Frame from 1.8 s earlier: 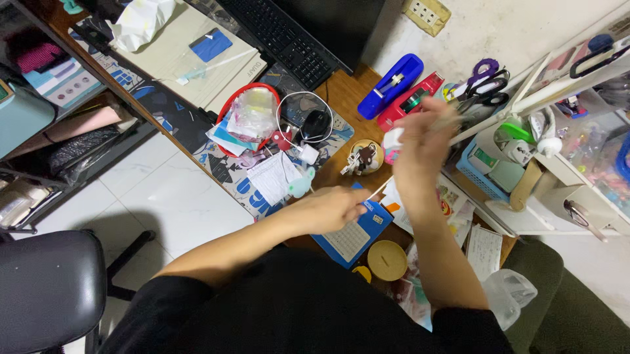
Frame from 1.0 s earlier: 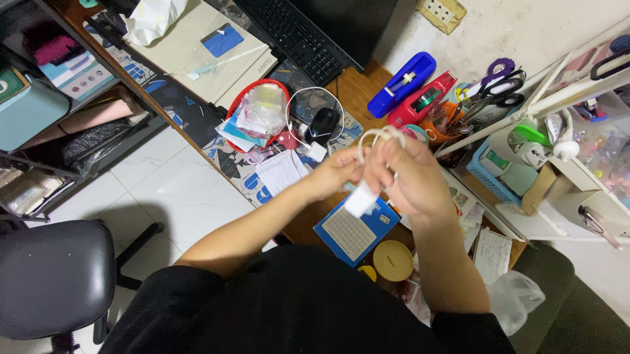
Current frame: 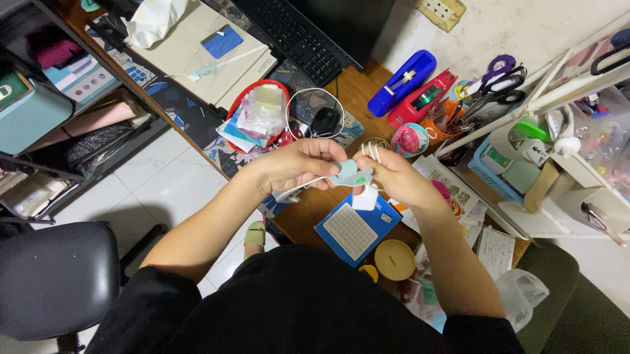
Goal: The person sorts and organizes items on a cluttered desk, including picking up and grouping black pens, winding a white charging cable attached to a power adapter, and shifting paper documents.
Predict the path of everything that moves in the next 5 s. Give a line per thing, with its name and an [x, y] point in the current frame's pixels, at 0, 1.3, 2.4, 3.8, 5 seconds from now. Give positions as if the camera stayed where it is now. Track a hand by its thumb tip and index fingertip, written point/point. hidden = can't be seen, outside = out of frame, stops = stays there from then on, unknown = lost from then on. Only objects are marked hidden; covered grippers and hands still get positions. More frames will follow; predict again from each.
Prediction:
white charger with cable and mint green tie: [361, 179] [377, 181] [371, 162] [362, 194] [367, 168]
left hand: [334, 169]/[344, 161] [346, 154]/[348, 156] [347, 159]/[364, 137] [366, 149]/[374, 129] [349, 166]/[357, 132]
right hand: [361, 163]/[355, 168] [377, 177]/[382, 189] [400, 129]/[384, 147] [376, 175]/[371, 188] [381, 157]/[385, 151]

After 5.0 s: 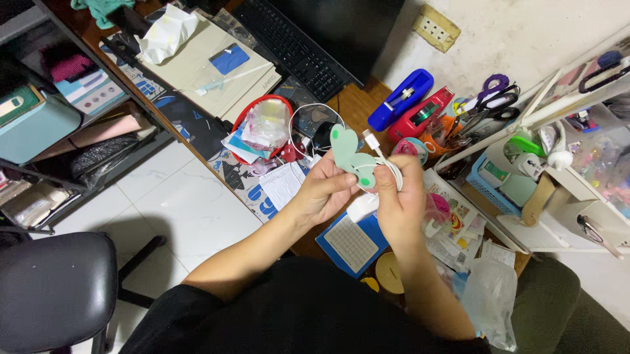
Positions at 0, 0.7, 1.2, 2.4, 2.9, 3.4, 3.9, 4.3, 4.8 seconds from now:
white charger with cable and mint green tie: [368, 179] [375, 175] [385, 174] [380, 174] [379, 186] [355, 195] [352, 201] [349, 198] [352, 193]
left hand: [350, 177]/[358, 144] [358, 149]/[361, 127] [363, 148]/[372, 141] [368, 166]/[377, 151] [363, 159]/[370, 163] [351, 152]/[360, 164] [350, 164]/[353, 174] [350, 171]/[355, 180] [358, 158]/[362, 168]
right hand: [381, 168]/[385, 163] [391, 159]/[388, 150] [394, 156]/[388, 149] [377, 148]/[386, 140] [380, 166]/[375, 149] [361, 184]/[372, 168] [362, 192]/[362, 182] [361, 191]/[361, 184] [359, 181]/[362, 169]

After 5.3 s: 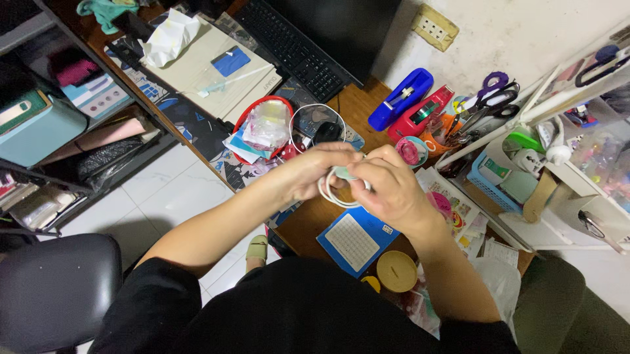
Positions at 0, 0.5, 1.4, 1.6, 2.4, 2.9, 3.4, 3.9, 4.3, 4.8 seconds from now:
white charger with cable and mint green tie: [341, 186] [343, 154] [337, 197] [335, 200] [362, 185] [377, 170] [376, 166] stops
white charger with cable and red tie: [315, 132] [315, 132] [315, 132] [315, 132] [315, 132] [315, 132] [315, 132] [315, 132] [318, 118] [322, 144]
left hand: [357, 156]/[356, 163] [342, 143]/[341, 139] [331, 190]/[338, 187] [335, 202]/[332, 192] [345, 185]/[343, 173] [326, 213]/[325, 204] [301, 213]/[300, 204] [281, 177]/[284, 167] [304, 151]/[307, 147] [334, 170]/[337, 167]
right hand: [353, 180]/[353, 169] [354, 174]/[351, 164] [352, 211]/[347, 196] [348, 213]/[344, 199] [372, 206]/[376, 182] [385, 186]/[384, 176] [388, 167]/[385, 167] [390, 180]/[386, 169] [341, 249]/[331, 231] [348, 182]/[363, 155]

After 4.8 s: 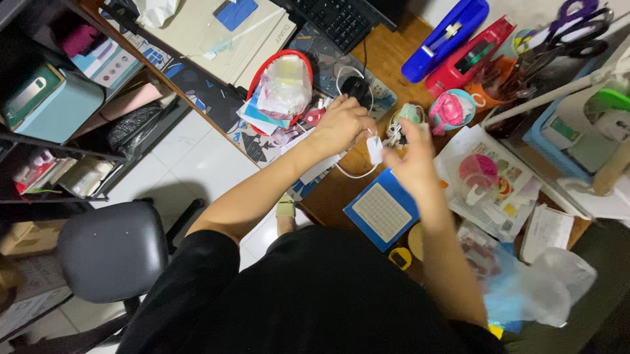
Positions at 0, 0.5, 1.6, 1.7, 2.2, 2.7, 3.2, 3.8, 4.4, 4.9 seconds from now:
white charger with cable and red tie: [366, 146] [385, 180] [435, 120] [435, 111] [388, 90] [442, 88] [490, 129] [534, 94] [391, 200] [402, 163]
black computer mouse: [355, 90] [355, 90] [367, 86] [364, 83] [366, 80] [346, 72] [354, 61] hidden hidden [331, 111]
left hand: [366, 135]/[369, 131] [392, 162]/[400, 155] [371, 109]/[349, 79] [370, 107]/[345, 80] [379, 99]/[352, 81] [352, 74]/[347, 72] [362, 74]/[344, 46] [344, 122]/[371, 73] [373, 168]/[387, 156] [407, 178]/[419, 157]
right hand: [383, 150]/[401, 118] [390, 181]/[376, 179] [449, 126]/[424, 125] [444, 115]/[421, 116] [377, 75]/[370, 76] [449, 96]/[442, 100] [517, 150]/[487, 164] outside [408, 140]/[375, 144] [431, 119]/[410, 129]

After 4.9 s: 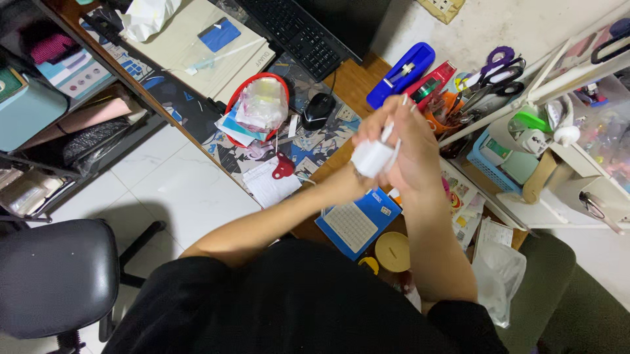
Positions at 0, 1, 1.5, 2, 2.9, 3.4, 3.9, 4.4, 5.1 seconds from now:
white charger with cable and red tie: [378, 149] [367, 183] [436, 91] [353, 191] [354, 197] [358, 173] [356, 172] [360, 166] [363, 163]
left hand: [379, 176]/[390, 157] [368, 144]/[376, 130] [383, 162]/[393, 153] [345, 147]/[358, 142] [346, 160]/[354, 163] [339, 146]/[346, 155] [343, 149]/[345, 152] [344, 148]/[351, 148] [341, 183]/[340, 164]
right hand: [402, 109]/[385, 119] [376, 139]/[372, 154] [438, 56]/[433, 56] [371, 149]/[347, 176] [361, 160]/[355, 177] [374, 137]/[366, 151] [370, 145]/[364, 152] [379, 139]/[380, 134] [385, 139]/[386, 135]

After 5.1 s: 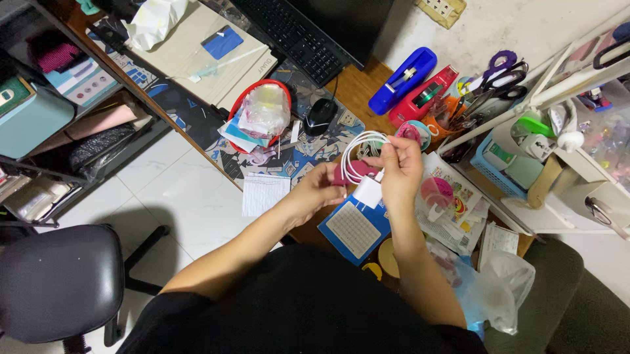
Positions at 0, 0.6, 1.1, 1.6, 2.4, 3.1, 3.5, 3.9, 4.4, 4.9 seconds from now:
white charger with cable and red tie: [364, 169] [364, 166] [366, 167] [361, 174] [357, 165] [352, 159] [349, 170] [358, 165] stops
left hand: [343, 189]/[341, 170] [336, 170]/[333, 161] [343, 173]/[346, 155] [353, 169]/[355, 164] [351, 171]/[350, 166] [338, 130]/[339, 143] [352, 142]/[337, 157] [355, 159]/[346, 158] [350, 136]/[343, 131] [354, 154]/[357, 152]
right hand: [387, 145]/[388, 140] [389, 146]/[390, 141] [395, 145]/[393, 140] [385, 148]/[386, 142] [372, 153]/[372, 147] [365, 157]/[374, 136] [361, 152]/[369, 130] [384, 132]/[384, 130] [374, 146]/[370, 142] [380, 141]/[358, 141]

